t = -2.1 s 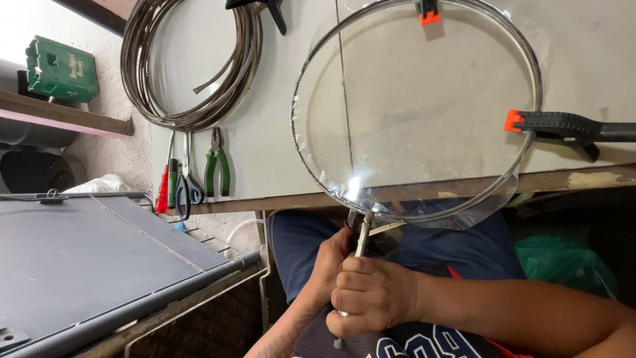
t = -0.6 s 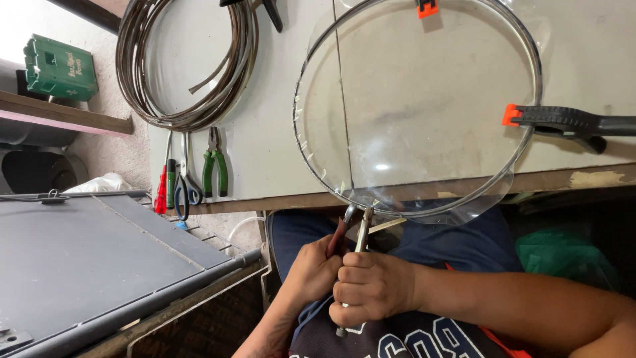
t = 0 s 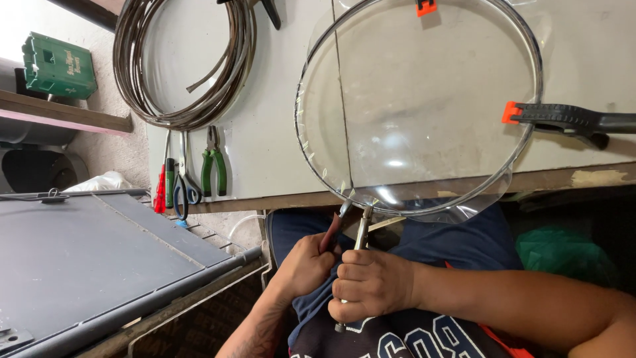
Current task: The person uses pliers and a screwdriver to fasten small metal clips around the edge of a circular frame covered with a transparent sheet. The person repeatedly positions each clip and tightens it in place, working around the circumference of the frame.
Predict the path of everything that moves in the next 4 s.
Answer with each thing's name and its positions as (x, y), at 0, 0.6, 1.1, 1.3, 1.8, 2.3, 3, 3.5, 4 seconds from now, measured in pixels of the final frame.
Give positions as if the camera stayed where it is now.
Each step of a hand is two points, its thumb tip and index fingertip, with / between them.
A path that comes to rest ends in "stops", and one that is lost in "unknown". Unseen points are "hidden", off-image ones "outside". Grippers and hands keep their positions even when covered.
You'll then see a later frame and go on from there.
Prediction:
round metal frame with clamped transparent sheet: (419, 103) (419, 101) (419, 101) (418, 100) (417, 99) (422, 81) (421, 68) (415, 74) (415, 74)
dark red-handled pliers: (335, 228) (332, 227) (322, 219) (318, 219) (310, 214) (279, 186) (268, 160) stops
silver locking pliers: (359, 245) (360, 245) (360, 245) (360, 245) (361, 245) (361, 226) (368, 219) (331, 238) (301, 168)
left hand: (327, 257)/(335, 259) (329, 260)/(338, 255) (321, 253)/(327, 247) (313, 253)/(316, 253) (305, 247)/(312, 244) (281, 218)/(282, 201) (361, 219)/(372, 209) (347, 246)/(346, 245) (308, 192)/(300, 166)
right hand: (336, 291)/(339, 304) (336, 296)/(341, 304) (338, 289)/(340, 304) (338, 290)/(339, 305) (339, 290)/(341, 304) (339, 273)/(339, 278) (358, 247)/(344, 246) (394, 255)/(381, 249) (417, 239)/(410, 229)

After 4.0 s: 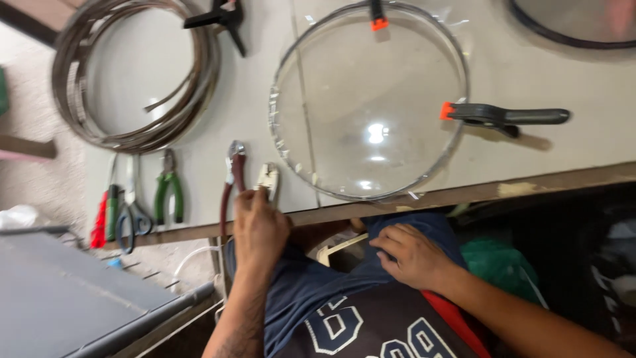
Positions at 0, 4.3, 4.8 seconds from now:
silver locking pliers: (265, 189) (249, 178) (249, 178)
right hand: (379, 252)/(372, 244) (350, 247)/(348, 239) (349, 247)/(348, 241)

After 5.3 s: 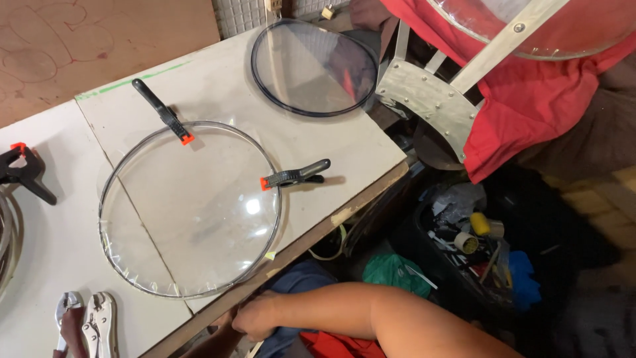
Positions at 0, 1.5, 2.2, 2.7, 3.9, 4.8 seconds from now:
left hand: (206, 349)/(227, 349) outside outside outside outside outside
right hand: (252, 336)/(249, 331) (238, 347)/(238, 336) (239, 351)/(241, 339) (206, 356)/outside outside outside

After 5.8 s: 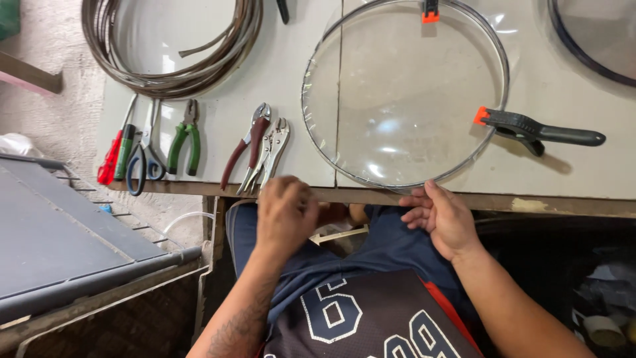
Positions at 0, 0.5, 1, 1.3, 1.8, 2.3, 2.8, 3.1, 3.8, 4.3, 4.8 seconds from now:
silver locking pliers: (271, 154) (271, 154) (273, 152) (275, 160) (283, 171) (288, 197) (290, 213) (275, 207) (305, 216) (346, 231) (327, 230)
left hand: (312, 198)/(307, 191) (255, 181)/(240, 172) (276, 188)/(260, 165) (280, 202)/(268, 192) (285, 210)/(273, 201) (298, 224)/(293, 232) (310, 240)/(313, 235) (298, 242)/(300, 234) (313, 266)/(329, 243) (338, 275)/(351, 265) (340, 271)/(342, 267)
right hand: (429, 182)/(413, 192) (413, 196)/(410, 199) (417, 185)/(415, 200) (401, 206)/(411, 204) (391, 196)/(410, 186) (380, 199)/(406, 188) (382, 188)/(404, 189) (379, 184)/(402, 186) (378, 190)/(394, 193) (380, 184)/(389, 192) (370, 193)/(394, 193)

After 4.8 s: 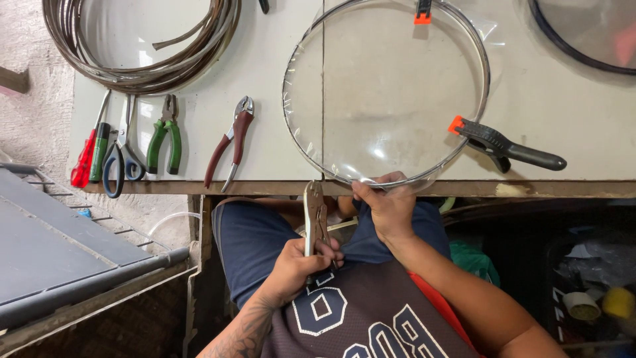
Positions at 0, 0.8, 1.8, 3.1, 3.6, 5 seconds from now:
silver locking pliers: (315, 223) (340, 228) (342, 227) (340, 224) (342, 224) (332, 215)
left hand: (329, 263)/(331, 259) (336, 272)/(350, 253) (338, 273)/(354, 250) (336, 270)/(347, 244) (338, 267)/(348, 245) (338, 240)/(318, 252)
right hand: (356, 184)/(380, 182) (364, 169)/(377, 184) (364, 169)/(381, 187) (363, 169)/(379, 187) (363, 169)/(379, 186) (319, 271)/(294, 278)

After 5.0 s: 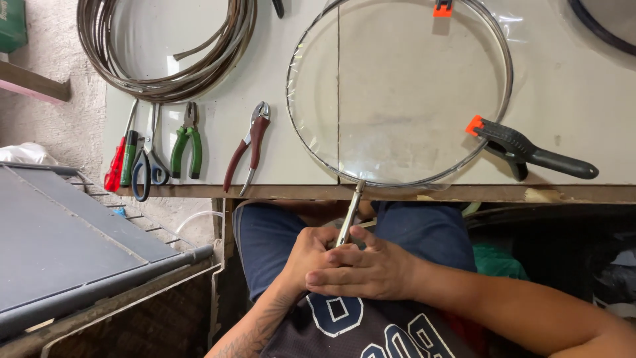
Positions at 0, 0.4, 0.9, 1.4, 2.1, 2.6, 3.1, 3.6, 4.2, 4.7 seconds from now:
round metal frame with clamped transparent sheet: (399, 87) (397, 92) (391, 99) (396, 95) (395, 101) (399, 107) (401, 110) (402, 108) (397, 106) (399, 102)
dark red-handled pliers: (251, 143) (251, 143) (254, 138) (242, 172) (318, 219) (317, 219) (319, 216) (307, 223) (320, 215) (314, 221)
silver locking pliers: (349, 221) (351, 228) (349, 234) (352, 232) (354, 244) (361, 255) (363, 258) (357, 249) (352, 246) (349, 241)
left hand: (355, 246)/(334, 258) (344, 232)/(319, 260) (261, 164)/(236, 147) (261, 196)/(256, 201) (324, 247)/(343, 225) (318, 240)/(340, 223) (312, 235)/(325, 235) (301, 251)/(306, 256) (317, 236)/(338, 223) (313, 246)/(316, 251)
right hand: (334, 277)/(309, 284) (318, 302)/(306, 299) (323, 293)/(325, 303) (325, 300)/(327, 305) (328, 326)/(327, 326) (328, 334)/(342, 328) (335, 321)/(340, 333) (328, 333)/(335, 333) (324, 322)/(327, 334) (321, 327)/(320, 325)

